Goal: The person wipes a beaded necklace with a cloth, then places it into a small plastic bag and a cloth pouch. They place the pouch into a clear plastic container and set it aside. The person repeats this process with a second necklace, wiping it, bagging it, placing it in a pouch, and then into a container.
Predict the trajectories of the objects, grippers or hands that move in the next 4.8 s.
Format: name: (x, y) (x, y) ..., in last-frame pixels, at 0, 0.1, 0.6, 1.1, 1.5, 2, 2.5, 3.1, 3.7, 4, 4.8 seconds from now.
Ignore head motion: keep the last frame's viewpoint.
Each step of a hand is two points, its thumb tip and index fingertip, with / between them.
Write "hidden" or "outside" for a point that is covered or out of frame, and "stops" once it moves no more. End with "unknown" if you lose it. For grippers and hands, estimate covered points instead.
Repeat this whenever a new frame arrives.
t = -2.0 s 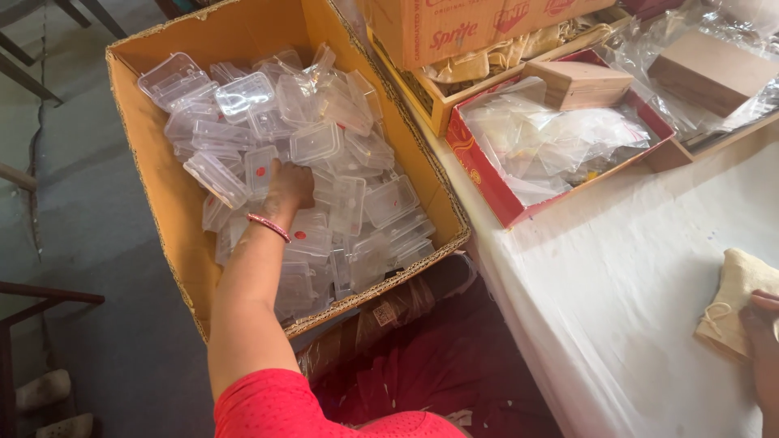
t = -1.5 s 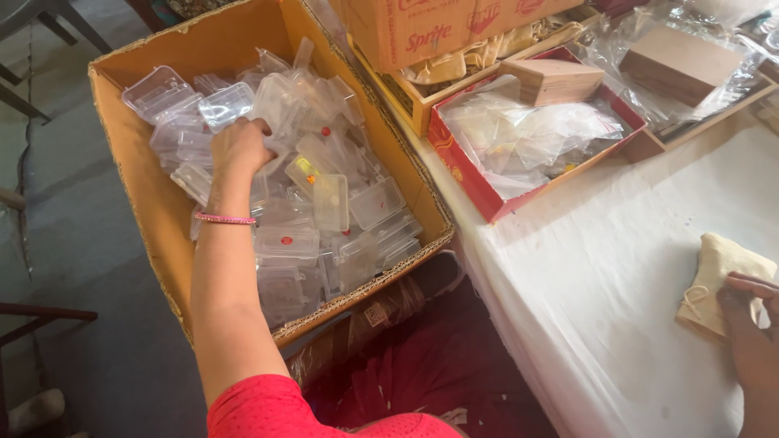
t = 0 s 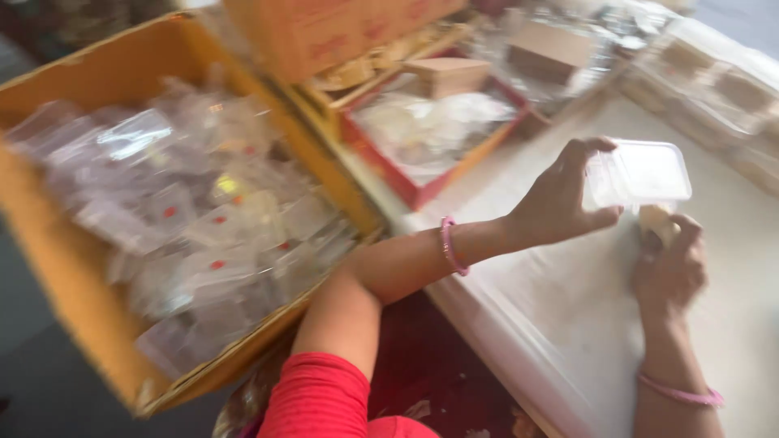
beige cloth pouch: (655, 224) (669, 216) (742, 222) (652, 235) (669, 235) (654, 243) (672, 230) (671, 194) (599, 159) (605, 158) (620, 166)
small clear plastic container with hinged lid: (635, 176) (652, 160) (675, 225) (691, 222) (698, 226) (678, 251) (678, 251) (678, 251) (652, 258) (644, 253) (528, 218)
left hand: (617, 212)/(608, 144) (638, 188)/(611, 134) (605, 246)/(645, 196) (606, 268)/(641, 202) (630, 241)/(643, 205) (640, 213)/(617, 216) (649, 217)/(641, 197) (636, 200)/(635, 186) (590, 179)/(570, 138) (593, 179)/(574, 136) (618, 193)/(607, 145)
right hand: (649, 236)/(674, 226) (660, 229)/(689, 221) (704, 244)/(747, 236) (636, 264)/(643, 239) (656, 251)/(679, 236) (670, 249)/(712, 240) (696, 250)/(730, 245) (733, 255)/(773, 244) (597, 269)/(627, 252) (600, 267)/(627, 249) (538, 246)/(558, 219)

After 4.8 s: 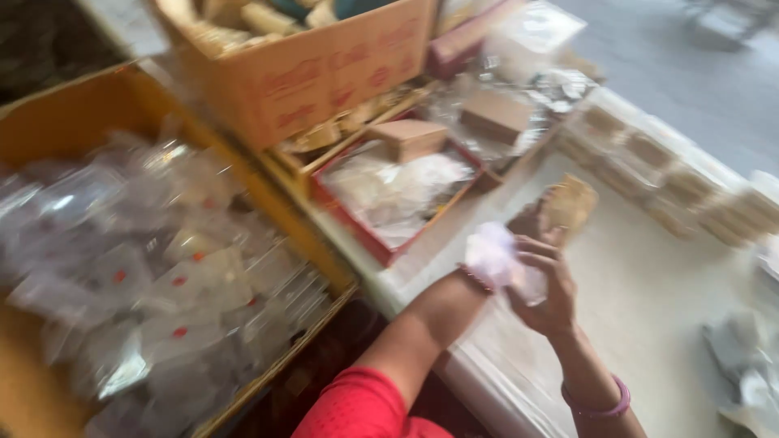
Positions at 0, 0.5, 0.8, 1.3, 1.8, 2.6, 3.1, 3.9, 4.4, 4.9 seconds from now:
beige cloth pouch: (568, 207) (559, 193) (561, 187) (563, 201) (544, 177) stops
left hand: (567, 228)/(555, 186) (547, 217)/(533, 177) (546, 210)/(538, 170) (553, 201)/(549, 178) (552, 239)/(541, 238) (545, 244)/(533, 238) (539, 243)/(524, 240) stops
right hand: (506, 280)/(523, 257) (420, 269)/(424, 223) (574, 209)/(599, 188) (573, 208)/(594, 191) (561, 180)/(583, 169) outside outside outside outside outside

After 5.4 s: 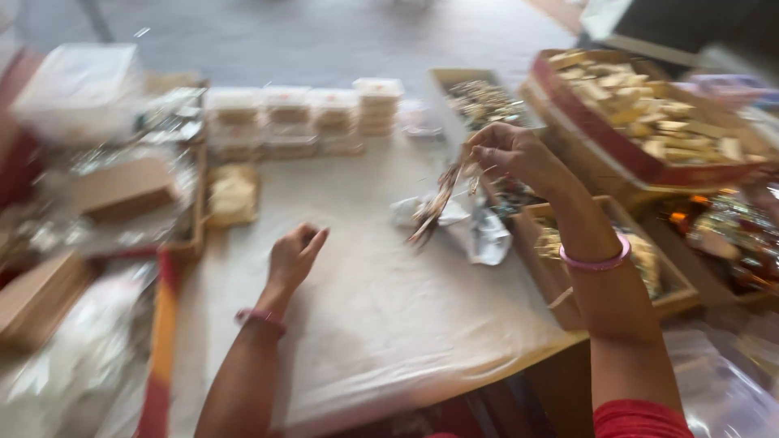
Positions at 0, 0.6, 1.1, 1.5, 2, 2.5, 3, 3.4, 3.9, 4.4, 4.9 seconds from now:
brown and white beaded necklace: (441, 201) (365, 272) (356, 251) (349, 259) (335, 229) (335, 227) (323, 236) (337, 222) (327, 223) (333, 225) (339, 228)
pale blue wiping cloth: (460, 223) (430, 204) (401, 190) (370, 196) (395, 200) (381, 198) (354, 210) (422, 193) (366, 199) (337, 210) (390, 189)
left hand: (326, 231)/(317, 238) (368, 267)/(353, 259) (353, 234)/(338, 234) (342, 242)/(331, 230) (306, 232)/(298, 225) (312, 233)/(310, 228) (316, 231)/(317, 226) (306, 232)/(308, 224) (325, 228)/(316, 222) (316, 229)/(315, 222) (313, 230)/(307, 210)
right hand: (477, 151)/(472, 151) (447, 201)/(438, 193) (369, 206)/(378, 189) (364, 219)/(359, 209) (378, 211)/(377, 202) (373, 223)/(371, 208) (355, 232)/(339, 228) (403, 199)/(404, 196) (361, 223)/(349, 221) (351, 242)/(330, 234) (390, 204)/(383, 195)

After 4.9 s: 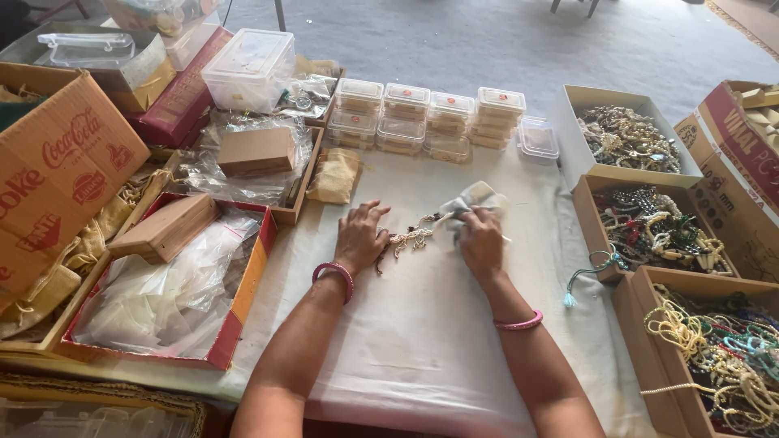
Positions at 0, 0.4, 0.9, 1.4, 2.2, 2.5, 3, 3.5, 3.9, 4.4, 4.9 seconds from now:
brown and white beaded necklace: (411, 236) (420, 232) (410, 246) (409, 246) (439, 242) (420, 240) (415, 245) (418, 236) (412, 236) (417, 233) (414, 229)
pale blue wiping cloth: (471, 209) (509, 216) (463, 207) (433, 207) (392, 226) (496, 210) (403, 221) (500, 199) (422, 217) (407, 199) (454, 212)
left hand: (386, 232)/(385, 212) (398, 254)/(390, 238) (385, 262)/(386, 248) (378, 252)/(377, 244) (361, 246)/(361, 236) (358, 249)/(361, 241) (369, 248)/(364, 241) (360, 236)/(364, 229) (358, 233)/(358, 230) (362, 225)/(359, 218) (353, 222)/(351, 216)
right hand: (468, 224)/(463, 213) (481, 220)/(493, 213) (459, 229)/(449, 225) (414, 244)/(403, 239) (405, 262)/(386, 243) (493, 221)/(494, 214) (412, 252)/(404, 236) (493, 216)/(495, 207) (429, 245)/(419, 240) (411, 222)/(400, 210) (463, 236)/(453, 224)

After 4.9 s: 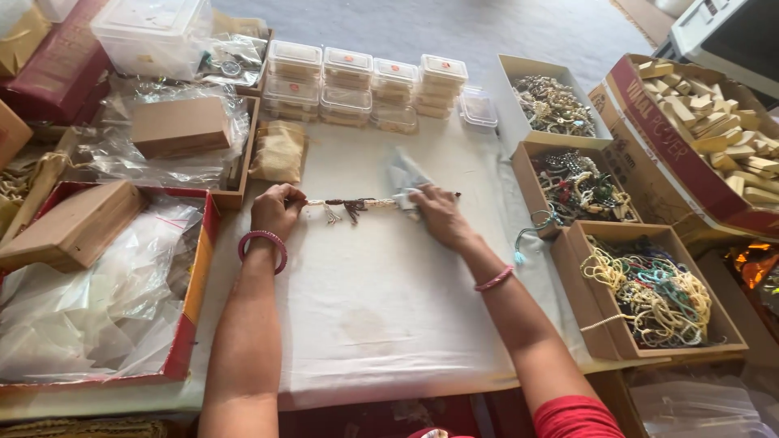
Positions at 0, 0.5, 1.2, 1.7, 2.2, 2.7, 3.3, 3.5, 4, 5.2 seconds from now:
brown and white beaded necklace: (371, 204) (380, 211) (401, 210) (392, 212) (367, 208) (368, 203) (373, 207) (371, 208) (381, 207) (378, 217)
pale blue wiping cloth: (411, 185) (517, 202) stops
left hand: (305, 202)/(303, 196) (325, 202)/(323, 197) (366, 207)/(377, 208) (365, 208)/(369, 208) (362, 197)/(368, 194) (356, 191)/(370, 203) (364, 210)/(365, 218) (366, 213)/(366, 215) (381, 206)/(381, 207) (259, 248)/(248, 227)
right hand: (420, 208)/(410, 197) (439, 196)/(437, 179) (382, 202)/(377, 205) (376, 213)/(386, 204) (367, 238)/(370, 227) (386, 202)/(387, 205) (374, 224)/(373, 219) (376, 220)/(378, 214) (380, 218)/(368, 208) (388, 196)/(366, 206)

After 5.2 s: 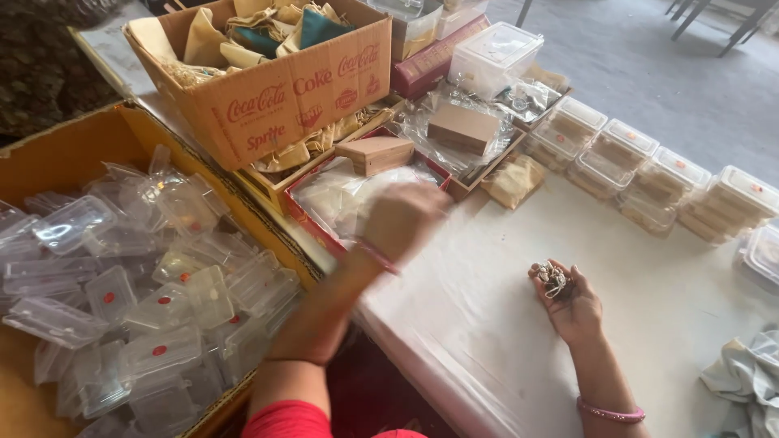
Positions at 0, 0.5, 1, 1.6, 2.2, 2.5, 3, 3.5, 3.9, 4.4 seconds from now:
brown and white beaded necklace: (553, 280) (550, 284) (545, 286) (545, 288) (554, 295) (569, 294) (566, 292) (573, 302) (579, 299) (566, 275)
small clear plastic bag: hidden hidden hidden (412, 188) (541, 279) (561, 278) (569, 270) (564, 273) (561, 281) (555, 285)
left hand: (451, 225)/(455, 207) (406, 201)/(409, 186) (416, 220)/(402, 203) (405, 184)/(399, 184) (550, 253)/(555, 254) (552, 260)/(566, 252) (574, 296)/(577, 261) (571, 311)/(593, 245) (564, 297)/(580, 241) (568, 319)/(575, 241)
right hand: (576, 268)/(549, 263) (569, 271)/(548, 266) (566, 272)/(544, 267) (566, 272)/(543, 268) (571, 270)/(557, 265) (571, 273)/(566, 272) (574, 272)/(567, 273) (568, 276)/(565, 278) (577, 278)/(588, 278) (549, 282)/(567, 264)

